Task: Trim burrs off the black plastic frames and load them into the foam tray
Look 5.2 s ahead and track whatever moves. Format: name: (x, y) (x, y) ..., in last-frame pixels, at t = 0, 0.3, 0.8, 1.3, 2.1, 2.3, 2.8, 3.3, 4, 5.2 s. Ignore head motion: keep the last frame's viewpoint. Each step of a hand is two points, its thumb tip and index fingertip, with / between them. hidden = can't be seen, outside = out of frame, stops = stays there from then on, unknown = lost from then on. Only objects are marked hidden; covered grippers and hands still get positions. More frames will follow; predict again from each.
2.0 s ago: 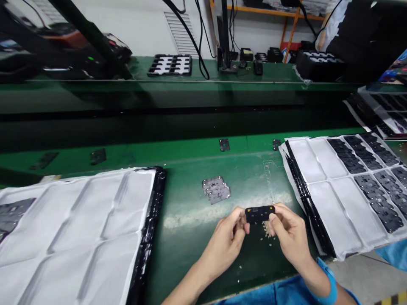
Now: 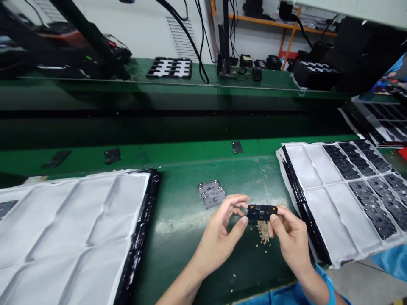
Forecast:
black plastic frame: (261, 212) (258, 215) (253, 219) (250, 224) (253, 228) (252, 228) (249, 229) (245, 229) (217, 203) (216, 206)
left hand: (244, 215)/(248, 204) (248, 212)/(250, 211) (246, 216)/(251, 217) (241, 216)/(249, 223) (244, 223)/(252, 225) (244, 224)/(252, 225) (241, 227)/(249, 226) (237, 226)/(245, 224) (208, 206)/(213, 203) (169, 147)/(162, 144)
right hand: (272, 214)/(269, 224) (268, 220)/(263, 229) (263, 221)/(257, 229) (261, 225)/(253, 231) (262, 223)/(255, 223) (262, 222)/(256, 224) (255, 225)/(250, 223) (254, 217)/(247, 229) (244, 227)/(240, 236) (250, 235)/(243, 238)

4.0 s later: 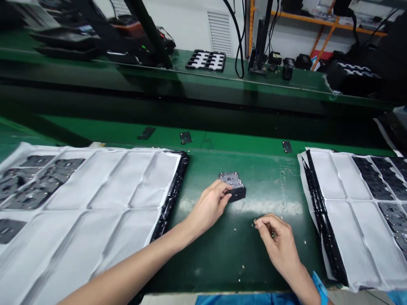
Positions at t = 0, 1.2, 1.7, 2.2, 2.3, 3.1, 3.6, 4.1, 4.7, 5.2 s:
black plastic frame: (185, 137) hidden (237, 152) (282, 238) (289, 237) (283, 223) (279, 219) (274, 219) (274, 217) (262, 219)
left hand: (227, 195)/(232, 193) (198, 134)/(193, 131) (239, 156)/(232, 160) unknown
right hand: (260, 222)/(255, 230) (263, 231)/(256, 233) (263, 230)/(259, 227) (271, 227)/(264, 227) (277, 231)/(266, 233) (278, 223)/(265, 218) (277, 219)/(261, 218) (274, 219)/(257, 222) (274, 218)/(258, 220) (268, 226)/(255, 220)

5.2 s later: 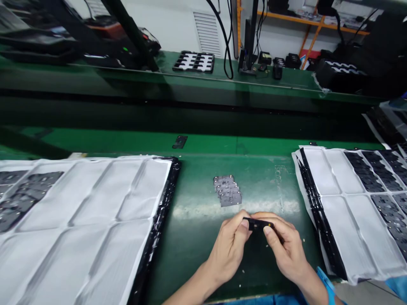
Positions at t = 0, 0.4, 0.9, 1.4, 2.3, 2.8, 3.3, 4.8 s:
black plastic frame: (258, 224) (259, 224) (263, 224) (277, 214) (276, 218) (273, 224) (272, 225) (231, 198)
left hand: (247, 217)/(246, 238) (247, 219)/(246, 237) (250, 225)/(254, 239) (248, 220)/(255, 223) (267, 212)/(271, 213) (266, 214)/(268, 219) (262, 221)/(263, 227) (222, 199)/(225, 199)
right hand: (266, 227)/(253, 223) (267, 226)/(254, 221) (270, 225)/(258, 221) (286, 219)/(275, 211) (284, 223)/(274, 217) (282, 230)/(269, 224) (281, 226)/(272, 224) (265, 225)/(253, 219)

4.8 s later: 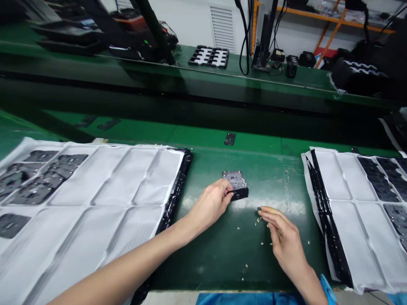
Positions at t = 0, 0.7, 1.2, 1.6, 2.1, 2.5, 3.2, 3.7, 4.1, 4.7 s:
black plastic frame: (230, 139) (259, 179) (279, 206) (295, 227) (293, 226) (288, 229) (282, 224) (275, 222) stops
left hand: (230, 194)/(232, 194) (243, 136)/(238, 131) (279, 205)/(272, 216) (282, 222)/(279, 237) (280, 223)/(278, 237) (278, 226)/(272, 241) (265, 216)/(272, 230) (260, 211)/(267, 225) stops
right hand: (271, 223)/(260, 216) (275, 224)/(269, 223) (286, 209)/(279, 197) (294, 220)/(280, 221) (290, 220)/(276, 221) (286, 220)/(272, 226) (286, 221)/(277, 226) (280, 225)/(270, 224) stops

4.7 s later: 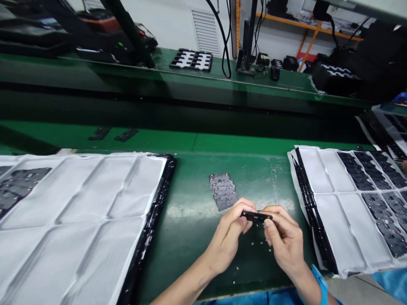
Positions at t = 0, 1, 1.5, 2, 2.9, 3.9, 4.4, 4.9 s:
black plastic frame: (257, 217) (257, 217) (257, 217) (258, 215) (266, 209) (261, 216) (259, 217) (260, 219)
left hand: (245, 212)/(255, 224) (248, 210)/(256, 223) (247, 210)/(256, 222) (249, 219)/(261, 220) (251, 213)/(256, 200) (253, 209)/(262, 210) (252, 210)/(260, 213) (251, 211)/(259, 216)
right hand: (268, 221)/(257, 220) (268, 220)/(258, 222) (268, 220)/(257, 221) (270, 215)/(263, 220) (277, 212)/(270, 220) (271, 217)/(263, 222) (269, 220)/(261, 224) (269, 223)/(259, 225)

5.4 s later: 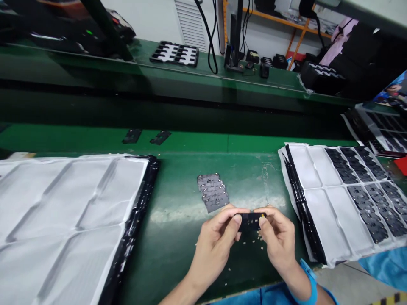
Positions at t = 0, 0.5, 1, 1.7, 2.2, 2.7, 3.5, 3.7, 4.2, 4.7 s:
black plastic frame: (252, 221) (249, 223) (226, 229) (216, 212) stops
black plastic frame: (160, 137) (160, 137) (160, 137) (160, 137) (186, 134) (192, 134) (268, 249) (262, 242) (246, 231) (227, 237)
left hand: (244, 216)/(250, 217) (239, 221)/(249, 219) (220, 232)/(225, 232) (184, 175)/(184, 172) (193, 136)/(189, 132) (220, 147)/(216, 141) (248, 227)/(241, 243) (248, 226)/(239, 243) (243, 224)/(235, 238) (233, 220)/(242, 235)
right hand: (261, 217)/(252, 219) (260, 215)/(251, 222) (238, 225)/(229, 224) (240, 211)/(230, 203) (253, 218)/(243, 212) (258, 222)/(247, 217) (258, 217)/(250, 225) (256, 218)/(248, 225) (253, 217)/(243, 221) (254, 219)/(249, 228)

